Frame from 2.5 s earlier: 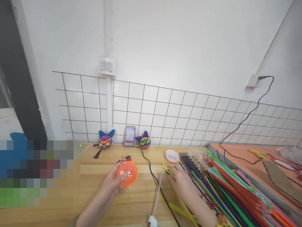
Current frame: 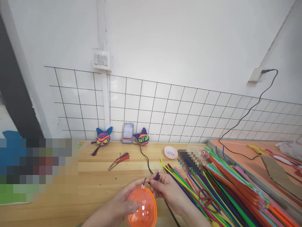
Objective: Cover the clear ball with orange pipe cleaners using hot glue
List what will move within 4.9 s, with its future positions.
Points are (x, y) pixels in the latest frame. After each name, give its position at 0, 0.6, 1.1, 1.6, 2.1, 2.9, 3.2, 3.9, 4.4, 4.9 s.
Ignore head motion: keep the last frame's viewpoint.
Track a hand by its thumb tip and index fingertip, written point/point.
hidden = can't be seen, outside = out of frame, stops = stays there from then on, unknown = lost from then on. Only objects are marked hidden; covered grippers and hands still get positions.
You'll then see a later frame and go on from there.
orange and clear plastic ball with tassel: (141, 208) (131, 189) (129, 186) (130, 186) (130, 188) (130, 189) (130, 189) (130, 189) (130, 188) (138, 199)
yellow pipe cleaner: (178, 186) (178, 186) (180, 196) (169, 173) (161, 179) (164, 182) (164, 184) (163, 186) (163, 189) (150, 184)
left hand: (140, 205)/(147, 183) (134, 180)/(132, 167) (134, 180)/(128, 165) (135, 189)/(128, 167) (134, 193)/(129, 168) (133, 195)/(132, 173) (133, 195)/(133, 170) (134, 195)/(133, 175) (134, 194)/(134, 176) (141, 204)/(141, 181)
right hand: (149, 180)/(150, 184) (166, 177)/(166, 179) (169, 181)/(171, 182) (169, 176)/(165, 179) (165, 181)/(164, 190) (169, 185)/(170, 195) (168, 187)/(170, 198) (168, 189)/(172, 198) (164, 188)/(156, 183) (152, 189)/(146, 181)

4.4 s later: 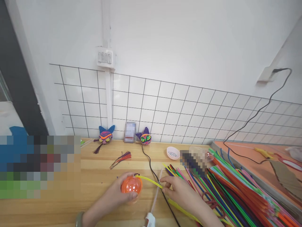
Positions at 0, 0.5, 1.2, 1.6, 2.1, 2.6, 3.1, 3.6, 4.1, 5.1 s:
orange and clear plastic ball with tassel: (131, 188) (139, 199) (139, 195) (138, 196) (136, 191) (133, 185) (130, 185) (131, 186) (132, 186) (127, 181)
yellow pipe cleaner: (166, 191) (152, 185) (150, 184) (150, 185) (152, 184) (157, 195) (170, 204) stops
yellow pipe cleaner: hidden (182, 183) (182, 183) (182, 183) (182, 183) (182, 183) (182, 183) (170, 180) (168, 168) (167, 187)
left hand: (135, 194)/(136, 176) (143, 205)/(143, 182) (142, 199)/(142, 178) (141, 199)/(142, 177) (134, 181)/(139, 175) (133, 177)/(127, 162) (136, 184)/(129, 163) (138, 189)/(133, 166) (135, 184)/(130, 167) (129, 173)/(125, 163)
right hand: (166, 190)/(159, 184) (154, 190)/(148, 181) (154, 186)/(153, 199) (154, 187)/(152, 198) (156, 186)/(158, 200) (161, 191)/(157, 195) (176, 177)/(172, 176) (174, 179)/(170, 186) (168, 170)/(163, 169) (185, 171)/(182, 171)

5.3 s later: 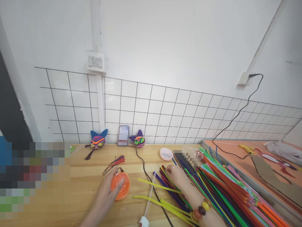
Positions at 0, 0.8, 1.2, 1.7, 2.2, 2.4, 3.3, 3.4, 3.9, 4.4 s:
black pipe cleaner: hidden (179, 155) (160, 184) (176, 194) (172, 196) (170, 194) (175, 187) (173, 185) (176, 190) (176, 190)
left hand: (121, 178)/(117, 167) (122, 177)/(119, 166) (126, 180)/(129, 179) (130, 185)/(137, 188) (126, 187)/(132, 189) (126, 187)/(130, 192) (137, 193)/(132, 204) (137, 195)/(132, 205) (137, 196)/(132, 206) (137, 191)/(131, 202)
right hand: (165, 170)/(166, 168) (183, 133)/(179, 135) (143, 171)/(141, 176) (136, 185)/(133, 185) (138, 188)/(131, 189) (137, 191)/(129, 189) (142, 190)/(136, 195) stops

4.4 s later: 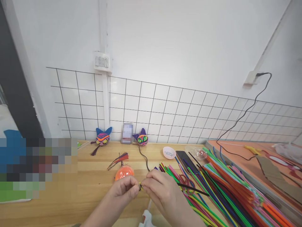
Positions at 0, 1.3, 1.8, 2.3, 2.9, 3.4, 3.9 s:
black pipe cleaner: (179, 185) (179, 183) (141, 183) (141, 186) (141, 188) (141, 188) (188, 196)
left hand: (142, 184)/(136, 194) (141, 183)/(137, 198) (143, 182)/(138, 196) (143, 185)/(138, 198) stops
right hand: (146, 184)/(142, 189) (147, 182)/(142, 187) (145, 183)/(140, 185) (143, 186)/(141, 191) (143, 186)/(140, 190) (144, 186)/(140, 189) (144, 187)/(144, 196)

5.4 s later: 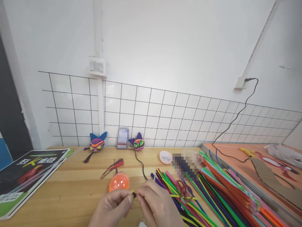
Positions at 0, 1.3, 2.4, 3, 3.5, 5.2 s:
right hand: (142, 195)/(133, 198) (144, 195)/(136, 198) (139, 201)/(132, 200) (143, 196)/(138, 202) (144, 198)/(139, 203) (140, 199)/(135, 204)

